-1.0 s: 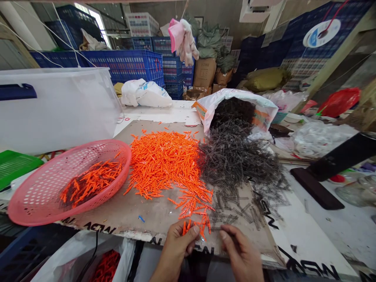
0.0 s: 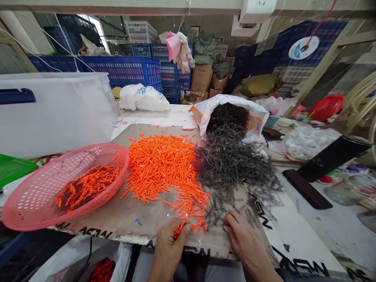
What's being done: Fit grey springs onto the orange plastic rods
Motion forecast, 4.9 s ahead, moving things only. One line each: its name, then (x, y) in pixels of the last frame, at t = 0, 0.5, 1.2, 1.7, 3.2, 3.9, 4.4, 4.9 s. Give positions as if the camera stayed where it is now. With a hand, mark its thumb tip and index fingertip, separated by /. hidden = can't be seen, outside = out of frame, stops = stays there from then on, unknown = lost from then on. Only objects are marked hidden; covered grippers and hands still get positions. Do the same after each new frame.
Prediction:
bunch of orange plastic rods: (179, 230) (186, 242) (189, 234) (187, 234) (198, 241) (187, 227) stops
left hand: (190, 226)/(191, 235) (186, 242)/(191, 240) (187, 236)/(193, 239) (185, 236)/(190, 241) (208, 247)/(208, 252) (201, 232)/(199, 231) (201, 233)/(198, 230) (200, 229)/(197, 229)
right hand: (229, 227)/(225, 228) (237, 231)/(232, 225) (247, 225)/(246, 220) (229, 223)/(226, 223) (233, 224)/(229, 219) (217, 212)/(214, 215) (216, 223)/(211, 215) (205, 237)/(200, 234)

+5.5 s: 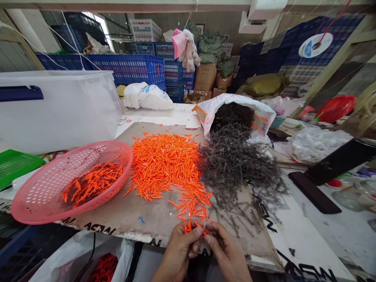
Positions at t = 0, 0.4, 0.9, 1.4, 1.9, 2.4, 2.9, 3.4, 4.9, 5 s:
left hand: (203, 227)/(202, 231) (203, 227)/(202, 233) (204, 226)/(203, 235) (204, 228)/(202, 237) stops
right hand: (207, 234)/(203, 231) (210, 236)/(206, 234) (210, 238)/(207, 240) (210, 240)/(208, 244) (208, 237)/(206, 243) (208, 235)/(203, 242) (207, 236)/(202, 241) (205, 237)/(206, 249) (206, 237)/(204, 247) (206, 238)/(203, 248)

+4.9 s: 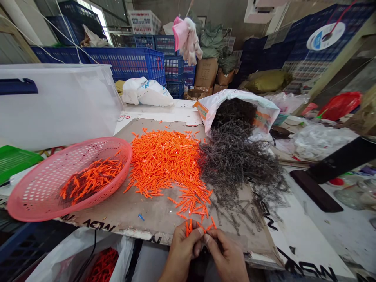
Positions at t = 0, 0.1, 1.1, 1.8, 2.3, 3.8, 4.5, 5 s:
bunch of orange plastic rods: (189, 228) (189, 228) (191, 236) (194, 229) (187, 226) (192, 225) stops
left hand: (204, 226)/(201, 235) (204, 226)/(201, 236) (196, 227)/(195, 232) (192, 232)/(197, 232) (193, 226)/(194, 234) (206, 226)/(203, 238) (203, 221)/(204, 234) (203, 230)/(205, 237)
right hand: (206, 235)/(204, 245) (206, 236)/(203, 245) (207, 242)/(202, 244) (225, 230)/(223, 236) (221, 226)/(218, 229) (225, 221)/(224, 207) (212, 223)/(206, 219) (211, 224)/(206, 222)

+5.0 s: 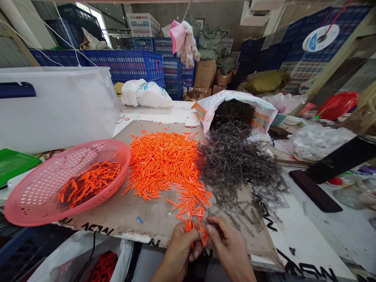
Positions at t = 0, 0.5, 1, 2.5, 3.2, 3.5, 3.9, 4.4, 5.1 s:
right hand: (210, 226)/(205, 224) (213, 232)/(209, 233) (217, 229)/(210, 229) (224, 223)/(220, 219) (224, 225)/(220, 219) (225, 224)/(220, 219) (223, 226)/(218, 221) (221, 227)/(215, 222) (216, 226)/(211, 224)

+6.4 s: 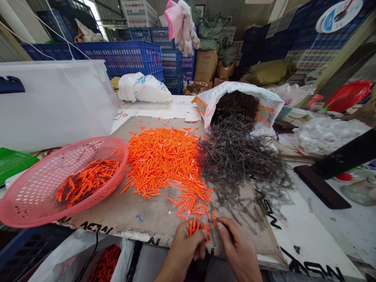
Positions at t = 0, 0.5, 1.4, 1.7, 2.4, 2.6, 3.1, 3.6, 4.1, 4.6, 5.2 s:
grey spring: (214, 226) (214, 226) (213, 226) (213, 225) (216, 224) (205, 230) hidden hidden hidden hidden hidden
left hand: (207, 230)/(206, 234) (207, 231)/(205, 235) (206, 231)/(205, 235) (208, 231)/(205, 237) (204, 225)/(203, 232) (204, 226)/(203, 232) (203, 223)/(203, 232) (203, 225)/(202, 234) (205, 227)/(205, 237) (204, 224)/(203, 235) (207, 230)/(203, 236)
right hand: (219, 225)/(214, 222) (220, 225)/(215, 223) (219, 224)/(214, 222) (219, 222)/(213, 220) (221, 225)/(216, 223) (210, 235)/(205, 232) (215, 235)/(207, 232) (215, 238)/(207, 236) (213, 236)/(207, 234) (210, 236)/(205, 237) (208, 237)/(205, 240)

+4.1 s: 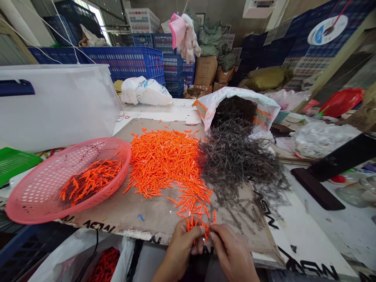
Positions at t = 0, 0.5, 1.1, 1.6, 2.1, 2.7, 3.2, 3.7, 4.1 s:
right hand: (213, 234)/(208, 233) (210, 234)/(205, 236) (209, 235)/(206, 238) (211, 238)/(205, 239) (210, 235)/(206, 242) (207, 236)/(204, 241) (210, 233)/(206, 234) stops

